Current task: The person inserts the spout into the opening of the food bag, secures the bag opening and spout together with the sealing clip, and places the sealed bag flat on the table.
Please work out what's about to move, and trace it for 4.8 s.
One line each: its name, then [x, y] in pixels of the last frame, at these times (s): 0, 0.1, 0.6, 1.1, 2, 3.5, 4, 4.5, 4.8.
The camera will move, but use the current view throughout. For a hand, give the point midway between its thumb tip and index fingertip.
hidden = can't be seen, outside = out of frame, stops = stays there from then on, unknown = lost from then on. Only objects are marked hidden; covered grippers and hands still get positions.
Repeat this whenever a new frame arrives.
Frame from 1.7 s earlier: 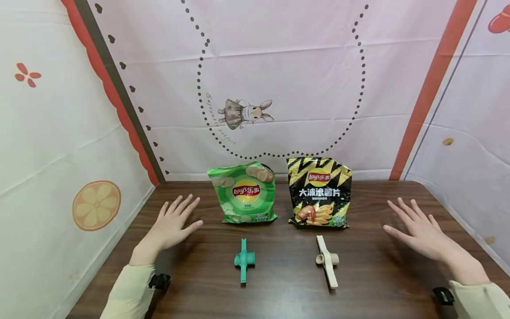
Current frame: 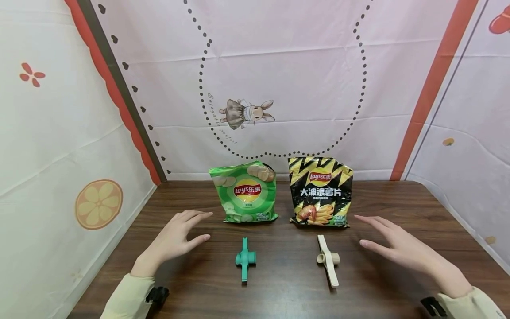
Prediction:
left hand: [207, 227] [208, 227] [212, 227] [217, 225] [222, 225] stops
right hand: [355, 230] [352, 230] [339, 232] [324, 232] [298, 235] [261, 240] [251, 244] [247, 253] [247, 257]

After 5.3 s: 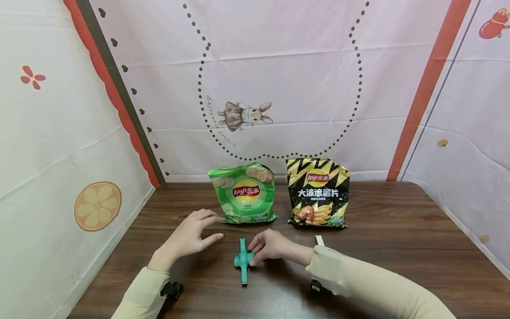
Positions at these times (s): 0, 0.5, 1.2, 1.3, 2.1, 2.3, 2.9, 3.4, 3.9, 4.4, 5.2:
teal sealing clip: [243, 261] [243, 263] [245, 255] [246, 255] [254, 240] [256, 238] [257, 234] [255, 233] [255, 232] [254, 229] [249, 217]
teal capped spout: [248, 259] [247, 260] [249, 251] [249, 251] [256, 238] [258, 234] [259, 231] [259, 229] [260, 228] [259, 226] [256, 211]
left hand: [220, 229] [219, 229] [220, 229] [221, 228] [228, 223] [231, 222] [238, 220] [240, 225] [239, 226] [239, 223] [233, 214]
right hand: [247, 259] [246, 260] [247, 251] [248, 250] [255, 235] [257, 232] [258, 228] [257, 228] [257, 228] [257, 225] [255, 214]

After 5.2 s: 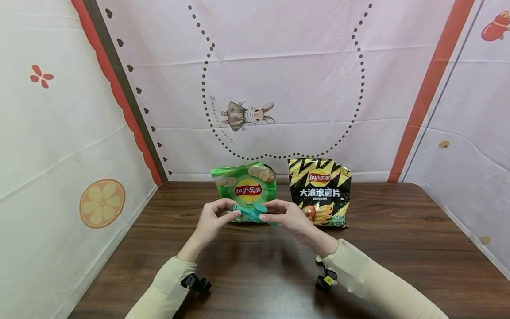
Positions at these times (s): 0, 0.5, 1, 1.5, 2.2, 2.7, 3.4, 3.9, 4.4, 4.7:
teal sealing clip: [251, 215] [250, 215] [251, 216] [253, 216] [253, 216] [253, 218] [253, 220] [254, 222] [255, 225] [256, 228]
teal capped spout: [258, 210] [259, 210] [260, 210] [262, 211] [263, 211] [262, 211] [261, 213] [262, 214] [261, 218] [262, 220]
left hand: [236, 212] [236, 213] [236, 212] [236, 213] [236, 216] [235, 218] [234, 222] stops

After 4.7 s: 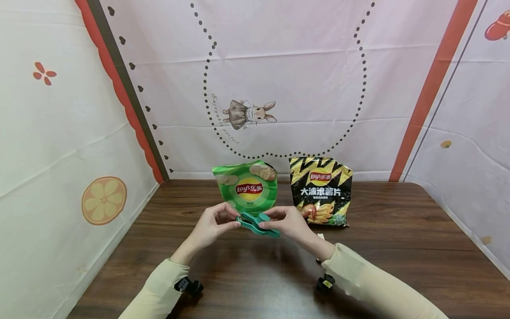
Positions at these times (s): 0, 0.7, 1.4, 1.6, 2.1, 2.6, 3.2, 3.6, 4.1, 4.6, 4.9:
teal sealing clip: [257, 226] [257, 229] [255, 235] [254, 237] [250, 246] [251, 249] [251, 252] stops
teal capped spout: [262, 219] [263, 221] [261, 226] [260, 227] [257, 229] [257, 229] [258, 226] [259, 225] [260, 224] [264, 221] [266, 218]
left hand: [235, 221] [237, 225] [237, 222] [238, 225] [236, 229] [235, 234] [233, 240] [232, 243] [232, 243] [223, 224] [211, 206]

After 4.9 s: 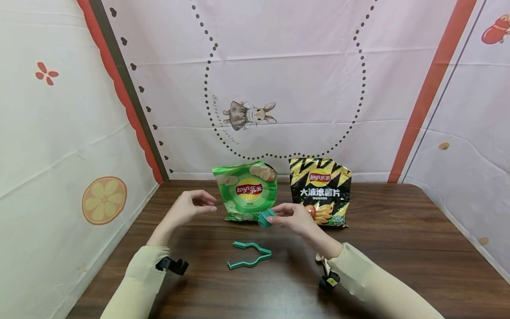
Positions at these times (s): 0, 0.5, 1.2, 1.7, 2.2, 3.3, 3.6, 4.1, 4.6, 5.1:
teal capped spout: [266, 218] [268, 215] [274, 209] [278, 199] [281, 186] [276, 169] [273, 170] [270, 171] stops
left hand: [211, 206] [207, 181] [218, 175] [217, 177] stops
right hand: [266, 216] [268, 213] [275, 206] [279, 197] [281, 183] [278, 166] [274, 167] [269, 169] stops

